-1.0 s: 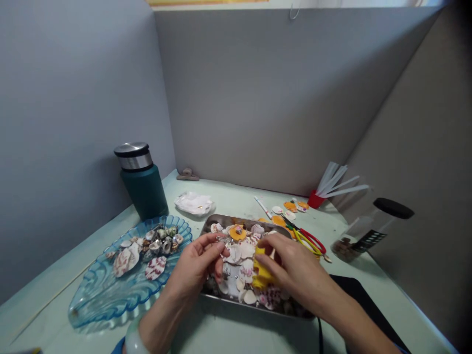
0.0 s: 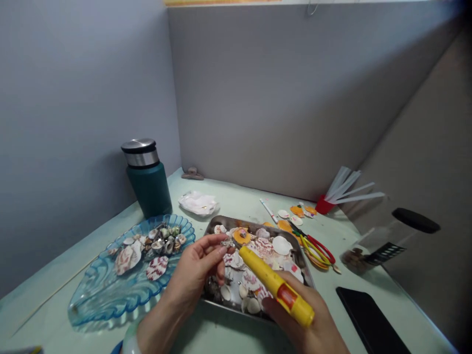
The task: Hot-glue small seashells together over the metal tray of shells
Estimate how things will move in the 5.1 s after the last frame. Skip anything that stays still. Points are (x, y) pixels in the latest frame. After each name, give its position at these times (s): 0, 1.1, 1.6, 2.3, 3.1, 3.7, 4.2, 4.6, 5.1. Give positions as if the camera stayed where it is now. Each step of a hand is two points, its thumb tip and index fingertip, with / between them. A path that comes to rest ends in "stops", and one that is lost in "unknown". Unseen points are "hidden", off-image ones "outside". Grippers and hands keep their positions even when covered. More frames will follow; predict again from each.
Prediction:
yellow hot glue gun: (279, 288) (273, 295) (270, 299) (266, 303) (262, 304) (266, 304) stops
left hand: (229, 246)/(228, 238) (233, 250)/(233, 241) (229, 246)/(233, 241) (229, 245)/(234, 242) (229, 246)/(233, 243) (229, 248)/(234, 241) (231, 251)/(235, 243) stops
right hand: (264, 297)/(260, 285) (264, 303)/(259, 295) (264, 306)/(258, 299) (266, 312)/(256, 290) (262, 313)/(256, 287) (272, 312)/(261, 285) (266, 312)/(259, 285) stops

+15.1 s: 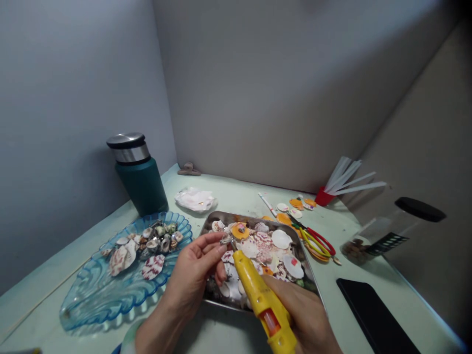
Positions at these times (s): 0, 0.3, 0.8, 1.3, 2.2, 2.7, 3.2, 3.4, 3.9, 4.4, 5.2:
yellow hot glue gun: (265, 305) (265, 305) (265, 306) (265, 306) (265, 306) (265, 306) (265, 307) (266, 308) (270, 268) (254, 288) (254, 288)
small speckled seashell piece: (227, 240) (230, 243) (232, 244) (232, 245) (231, 245) (230, 245) (230, 245) (229, 244) (227, 239) (232, 246) (234, 246)
right hand: (270, 310)/(258, 286) (268, 310)/(257, 286) (274, 314)/(257, 286) (272, 314)/(257, 288) (273, 315)/(256, 288) (274, 314)/(256, 290) (271, 313)/(255, 292) (269, 315)/(255, 287) (280, 284)/(270, 257) (251, 252)/(244, 252) (248, 246)/(245, 254)

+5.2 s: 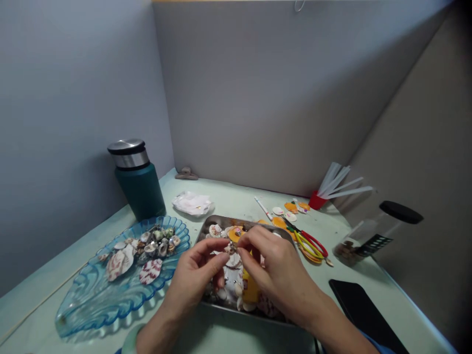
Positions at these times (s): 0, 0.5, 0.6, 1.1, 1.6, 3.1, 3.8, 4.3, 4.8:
left hand: (229, 253)/(229, 245) (226, 250)/(226, 248) (227, 252)/(227, 248) (226, 254)/(228, 250) (226, 253)/(229, 250) (227, 251)/(227, 248) (222, 247)/(225, 245) (220, 244)/(224, 242) (234, 273)/(246, 281)
right hand: (244, 248)/(242, 256) (241, 251)/(237, 259) (239, 250)/(237, 260) (240, 251)/(240, 262) (240, 251)/(241, 263) (239, 251)/(234, 259) (234, 266)/(227, 241) (235, 261)/(230, 247) (225, 239)/(222, 231)

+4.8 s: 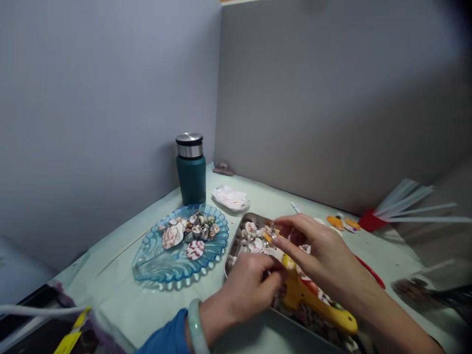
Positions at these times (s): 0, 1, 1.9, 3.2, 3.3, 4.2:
yellow hot glue gun: (304, 293) (304, 293) (356, 275) (334, 282) (320, 280) (319, 288)
left hand: (281, 273)/(293, 284) (253, 238)/(261, 233) (259, 255)/(257, 258) (260, 257)/(263, 255) (261, 246)/(262, 242) (259, 241)/(260, 228)
right hand: (277, 237)/(272, 228) (310, 276)/(309, 277) (335, 287)/(326, 274) (327, 292)/(322, 274) (326, 297)/(319, 273) (262, 277)/(260, 280)

